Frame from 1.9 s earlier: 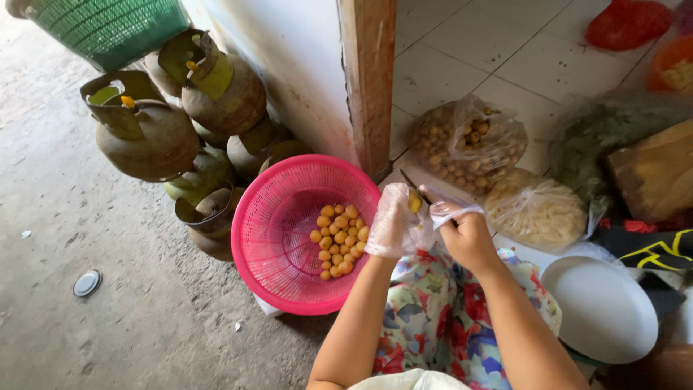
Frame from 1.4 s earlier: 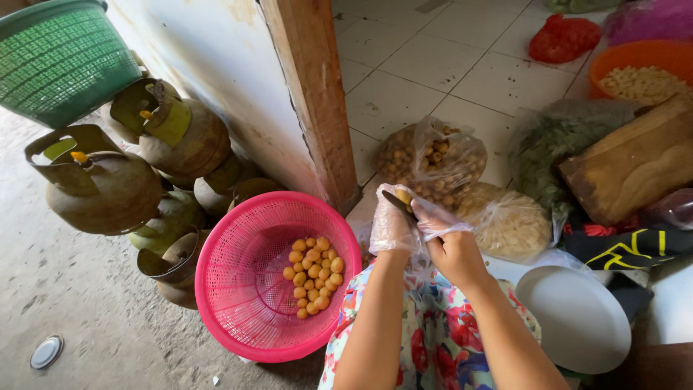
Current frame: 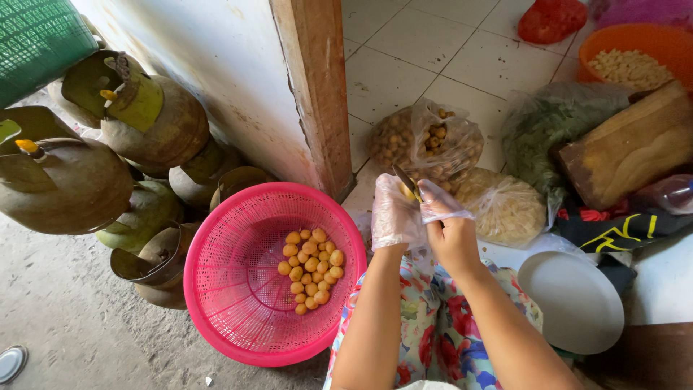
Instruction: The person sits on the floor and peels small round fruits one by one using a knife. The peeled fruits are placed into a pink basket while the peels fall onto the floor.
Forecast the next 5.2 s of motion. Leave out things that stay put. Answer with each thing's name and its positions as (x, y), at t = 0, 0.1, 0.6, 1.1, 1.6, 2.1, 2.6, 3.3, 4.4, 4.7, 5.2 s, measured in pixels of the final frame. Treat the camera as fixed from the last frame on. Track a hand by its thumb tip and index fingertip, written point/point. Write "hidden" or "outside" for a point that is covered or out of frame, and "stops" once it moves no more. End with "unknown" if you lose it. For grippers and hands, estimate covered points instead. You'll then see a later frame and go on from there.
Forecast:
small dark-bladed knife: (409, 184) (410, 181) (396, 193) (410, 179) (395, 192) (419, 193) (391, 195) (419, 178) (402, 185) (403, 182) (409, 185)
small round yellow fruit: (407, 191) (410, 189) (401, 185) (414, 191) (399, 188) (404, 192) (391, 189) (412, 191) (401, 180) stops
left hand: (423, 197)/(409, 193) (406, 184)/(412, 189) (388, 182)/(403, 190) (413, 194)/(408, 187) (390, 183)/(400, 188) (400, 184)/(407, 186) (390, 185)/(393, 185) (398, 182)/(406, 184) (397, 180)/(401, 187) (411, 181)/(408, 190) (405, 189)/(407, 184)
right hand: (428, 208)/(420, 185) (429, 208)/(421, 183) (419, 216)/(410, 188) (428, 202)/(422, 179) (420, 216)/(411, 189) (423, 208)/(420, 197) (413, 218)/(403, 194) (424, 192)/(419, 182) (424, 207)/(414, 182) (424, 204)/(416, 183) (427, 206)/(418, 188)

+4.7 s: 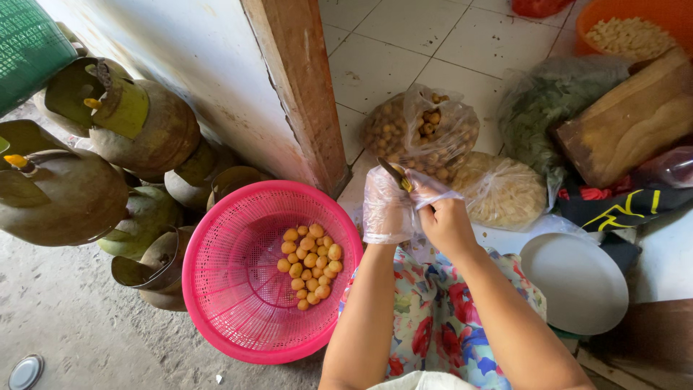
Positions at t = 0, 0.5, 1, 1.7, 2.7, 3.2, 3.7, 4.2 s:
small dark-bladed knife: (396, 175) (402, 178) (407, 177) (413, 164) (398, 185) (421, 165) (422, 163) (413, 181)
small round yellow fruit: (397, 173) (401, 176) (407, 185) (418, 186) (401, 177) (425, 180) (416, 175) (409, 177)
left hand: (405, 174)/(403, 183) (401, 182)/(403, 177) (411, 181)/(410, 178) (414, 194)/(412, 180) (401, 179)/(404, 178) (416, 174)/(417, 180) (412, 176)/(418, 171) (406, 172)/(413, 179)
right hand: (418, 197)/(410, 176) (421, 199)/(412, 181) (425, 200)/(417, 184) (431, 194)/(422, 183) (422, 207)/(412, 185) (436, 191)/(429, 185) (436, 190)/(433, 192) (440, 210)/(429, 176)

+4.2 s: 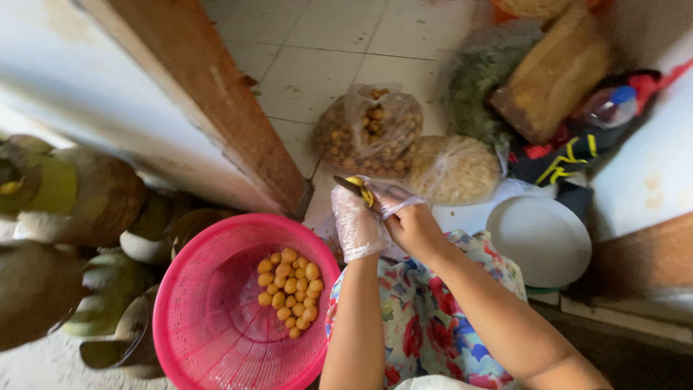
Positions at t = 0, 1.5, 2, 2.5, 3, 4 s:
small dark-bladed knife: (353, 188) (362, 178) (340, 201) (337, 192) (338, 195) (337, 199)
small round yellow fruit: (354, 183) (340, 198) (341, 194) (349, 193) (348, 187) (343, 189)
left hand: (350, 179)/(359, 184) (332, 186)/(336, 187) (339, 191)/(340, 188) (346, 190)/(352, 194) (345, 187)/(352, 186) (329, 186)/(342, 189)
right hand: (386, 210)/(366, 180) (385, 203)/(373, 184) (367, 215)/(359, 205) (363, 206)/(351, 192) (365, 210)/(350, 193) (369, 216)/(349, 192)

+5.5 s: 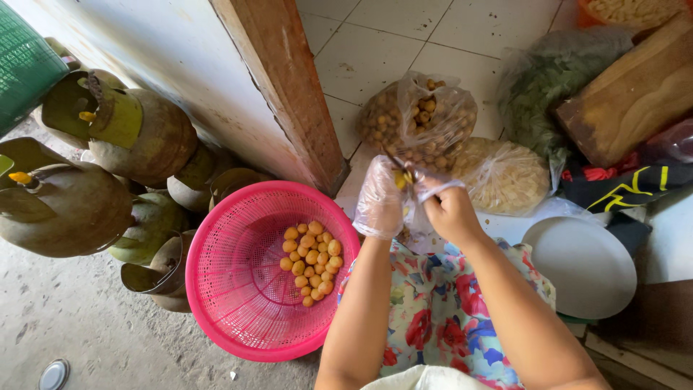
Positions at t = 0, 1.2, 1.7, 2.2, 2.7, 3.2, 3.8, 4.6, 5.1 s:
small dark-bladed knife: (398, 165) (398, 167) (398, 169) (412, 159) (404, 168) (415, 151) (406, 160) (407, 149) (410, 149)
small round yellow fruit: (400, 179) (399, 162) (400, 164) (412, 168) (404, 163) (418, 167) (407, 165) (404, 167) (400, 165)
left hand: (403, 181)/(401, 172) (409, 174)/(406, 152) (409, 170)/(407, 166) (410, 177)/(409, 161) (409, 173)/(411, 164) (417, 178)/(415, 161) (410, 175)/(413, 165) (412, 176)/(408, 162) (400, 171)/(400, 158)
right hand: (420, 191)/(410, 176) (421, 190)/(412, 169) (422, 191)/(411, 167) (431, 184)/(423, 171) (427, 190)/(417, 173) (431, 180)/(425, 177) (429, 184)/(420, 165) (424, 180)/(415, 160) (426, 180)/(421, 162)

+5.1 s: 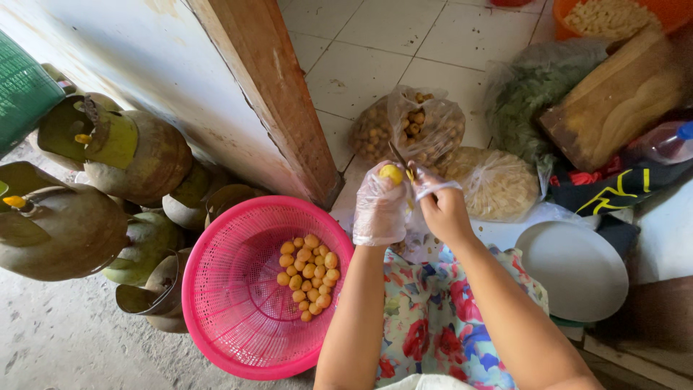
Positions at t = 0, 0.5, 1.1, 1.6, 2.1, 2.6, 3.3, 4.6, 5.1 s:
small dark-bladed knife: (400, 158) (395, 170) (383, 177) (382, 172) (381, 178) (387, 166) (395, 161) (392, 171) (399, 166)
left hand: (391, 180)/(391, 167) (381, 176)/(387, 166) (399, 204)/(399, 202) (391, 195)/(398, 196) (393, 195)/(390, 185) (391, 191)/(389, 183) (394, 183)/(393, 175) stops
right hand: (417, 188)/(411, 170) (411, 192)/(405, 182) (411, 200)/(397, 175) (408, 194)/(398, 171) (406, 201)/(398, 188) (409, 194)/(401, 182) (415, 193)/(406, 181) (413, 197)/(402, 182) (416, 192)/(410, 190)

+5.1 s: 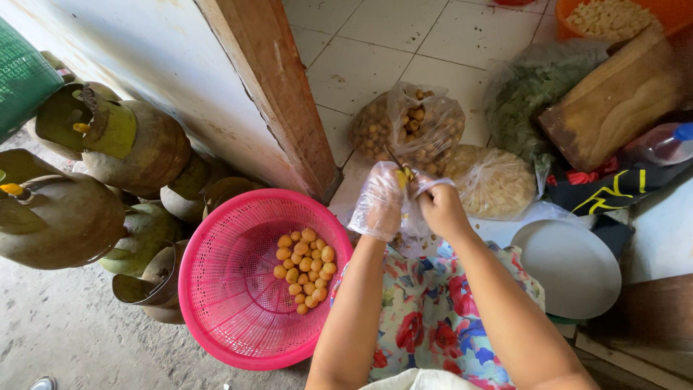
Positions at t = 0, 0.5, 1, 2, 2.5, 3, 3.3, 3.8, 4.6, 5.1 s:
small round yellow fruit: (401, 178) (390, 168) (389, 164) (391, 166) (405, 167) (386, 166) (387, 168) (392, 169) stops
left hand: (395, 180)/(395, 169) (388, 173)/(395, 165) (397, 176)/(398, 171) (390, 173)/(390, 168) (405, 178)/(404, 168) (393, 191)/(400, 189) (385, 183)/(389, 176) (393, 171)/(392, 164) (401, 182)/(393, 172) (402, 175)/(399, 168)
right hand: (415, 189)/(410, 187) (410, 192)/(406, 195) (412, 193)/(403, 170) (415, 195)/(407, 184) (423, 179)/(419, 176) (413, 197)/(416, 203) (409, 188)/(415, 195) (412, 185)/(409, 179) (415, 192)/(406, 175) (420, 193)/(415, 193)

